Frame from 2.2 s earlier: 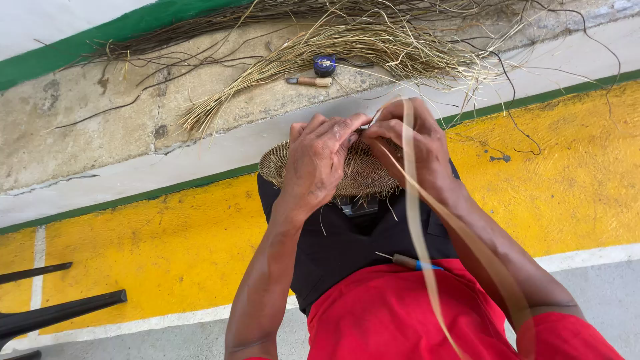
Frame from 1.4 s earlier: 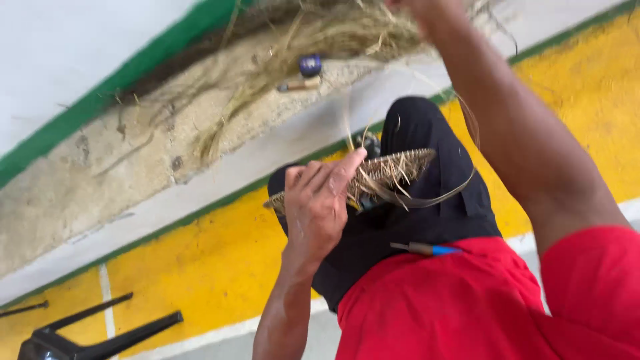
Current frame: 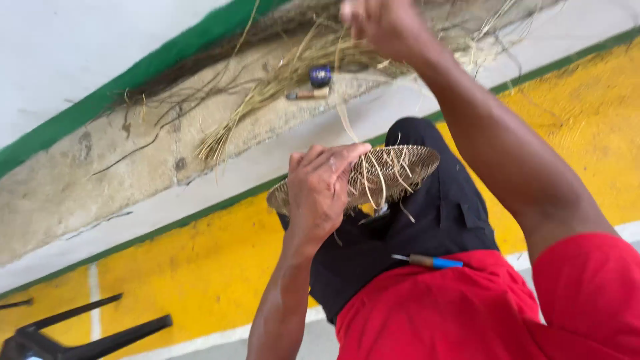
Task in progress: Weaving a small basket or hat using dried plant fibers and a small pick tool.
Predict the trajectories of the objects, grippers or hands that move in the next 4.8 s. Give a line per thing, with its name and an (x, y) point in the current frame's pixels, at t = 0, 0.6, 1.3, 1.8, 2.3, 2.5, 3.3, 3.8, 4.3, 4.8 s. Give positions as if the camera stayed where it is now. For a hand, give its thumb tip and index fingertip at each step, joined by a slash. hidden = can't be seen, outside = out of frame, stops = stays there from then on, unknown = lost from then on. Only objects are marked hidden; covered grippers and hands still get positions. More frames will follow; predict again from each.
oval woven basket: (354, 180) (358, 183) (354, 175) (346, 171) (346, 174) (346, 177) (350, 183) (341, 184) (334, 182) (338, 178)
long pale fiber strand: hidden (345, 83) (339, 88) (357, 28) (367, 130) (419, 134) (341, 95) (342, 70) (355, 80) (355, 224)
left hand: (351, 159)/(366, 142) (354, 135)/(366, 127) (346, 135)/(356, 126) (348, 113)/(349, 112) (333, 110)/(334, 124) (334, 109)/(340, 120) (342, 138)/(354, 123) (340, 136)/(350, 119) (336, 141)/(347, 118) (334, 158)/(345, 140)

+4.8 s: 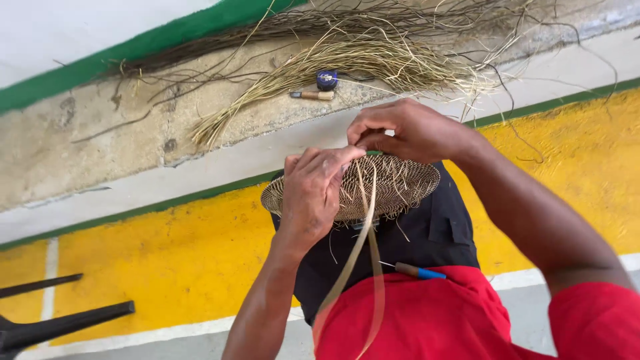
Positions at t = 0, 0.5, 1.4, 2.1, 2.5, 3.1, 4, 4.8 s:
oval woven basket: (351, 188) (354, 186) (360, 183) (362, 177) (356, 176) (355, 179) (347, 183) (343, 196)
long pale fiber strand: (362, 235) (370, 206) (353, 120) (346, 106) (340, 100) (330, 87) (352, 71) (420, 248)
left hand: (348, 167)/(362, 150) (347, 149)/(356, 138) (354, 150)/(362, 141) (350, 144)/(357, 136) (353, 134)/(356, 125) (351, 125)/(356, 131) (349, 142)/(358, 126) (359, 184)/(374, 158)
right hand: (364, 150)/(352, 141) (355, 116)/(351, 126) (339, 68)/(349, 75) (322, 58)/(347, 65) (611, 9)/(563, 9) (415, 193)/(402, 188) (376, 136)/(377, 131) (398, 173)/(395, 171)

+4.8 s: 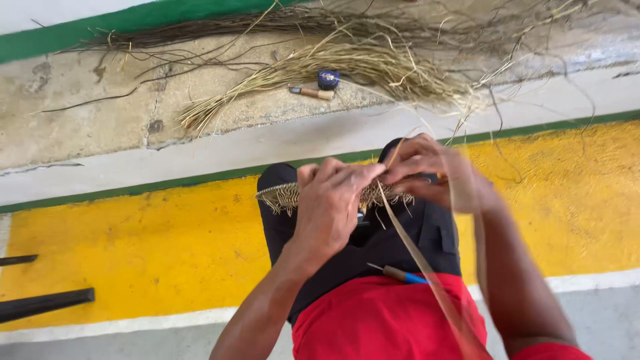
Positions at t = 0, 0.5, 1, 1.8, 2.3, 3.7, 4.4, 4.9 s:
oval woven basket: (345, 192) (360, 192) (367, 189) (358, 183) (373, 177) (351, 166) (345, 165) (348, 172)
long pale fiber strand: (415, 250) (383, 284) (364, 97) (381, 177) (370, 83) hidden (332, 58) (363, 61)
left hand: (363, 182)/(382, 158) (358, 193)/(387, 175) (355, 165)/(388, 141) (367, 149)/(384, 134) (370, 145)/(387, 137) (353, 114)/(361, 110) (344, 98)/(346, 108) (354, 118)/(365, 115)
right hand: (400, 175)/(399, 173) (380, 179)/(367, 172) (413, 59)/(410, 61) (390, 153)/(391, 133) outside/(396, 19) unknown

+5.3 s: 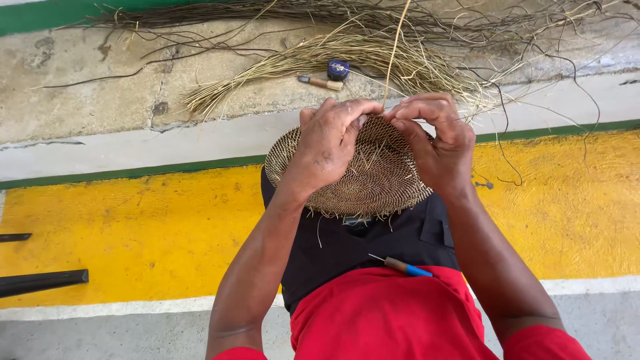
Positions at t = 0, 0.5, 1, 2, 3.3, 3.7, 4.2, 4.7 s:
oval woven basket: (353, 167) (352, 168) (355, 172) (371, 167) (364, 165) (368, 169) (361, 169) (360, 175)
long pale fiber strand: (394, 55) (396, 60) (387, 229) (395, 69) (403, 45) (378, 64) (379, 69) (383, 72)
left hand: (365, 122)/(382, 108) (365, 124)/(382, 108) (359, 133)/(378, 118) (366, 140)/(385, 133) (374, 116)/(375, 117) (390, 120)/(384, 115) (380, 110)/(375, 120) (376, 131)/(374, 128)
right hand: (393, 121)/(400, 117) (377, 129)/(383, 124) (391, 133)/(389, 122) (430, 6)/(433, 29) (476, 77)/(466, 64) (399, 133)/(390, 135) (600, 222)/(592, 203) (424, 151)/(433, 146)

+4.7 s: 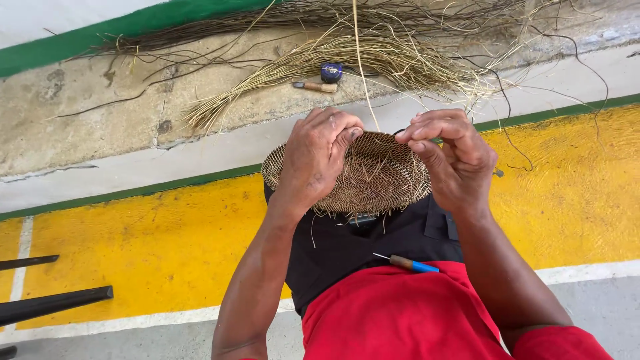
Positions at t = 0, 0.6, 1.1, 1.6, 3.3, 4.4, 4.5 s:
oval woven basket: (350, 173) (345, 179) (337, 171) (336, 173) (346, 179) (342, 170) (341, 168)
long pale fiber strand: (360, 70) (374, 196) (398, 256) (418, 243) hidden hidden hidden
left hand: (360, 128)/(359, 126) (351, 165)/(348, 161) (360, 187)/(357, 175) (366, 177)/(365, 167) (351, 149)/(368, 138) (341, 124)/(345, 115) (341, 121)/(347, 117)
right hand: (409, 144)/(417, 138) (386, 170)/(392, 156) (385, 196)/(386, 183) (390, 148)/(383, 142) unknown

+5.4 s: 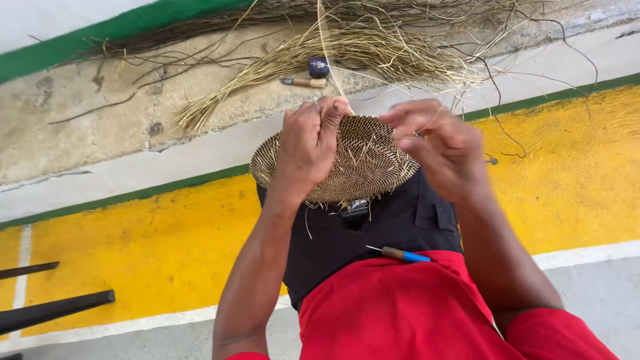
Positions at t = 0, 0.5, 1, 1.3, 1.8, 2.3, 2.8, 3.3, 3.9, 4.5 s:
oval woven basket: (338, 160) (330, 160) (336, 161) (341, 157) (345, 152) (351, 154) (356, 148) (347, 152) (348, 153) (345, 157)
long pale fiber strand: (327, 55) (357, 78) (415, 195) (365, 189) (408, 165) (342, 110) (325, 80) (362, 27) (447, 146) (335, 62)
left hand: (344, 104)/(346, 110) (340, 123)/(354, 102) (339, 130)/(358, 117) (341, 132)/(357, 119) (340, 131)/(355, 118) (339, 123)/(354, 114) (339, 125)/(353, 115) (335, 102)/(332, 101) (339, 103)/(343, 103) (342, 125)/(349, 116)
right hand: (406, 134)/(405, 136) (364, 121)/(370, 117) (357, 108)/(348, 101) (360, 95)/(344, 95) (341, 87)/(343, 94) (352, 89)/(338, 100) outside/(323, 11) outside (609, 202)/(601, 217) (365, 137)/(371, 129)

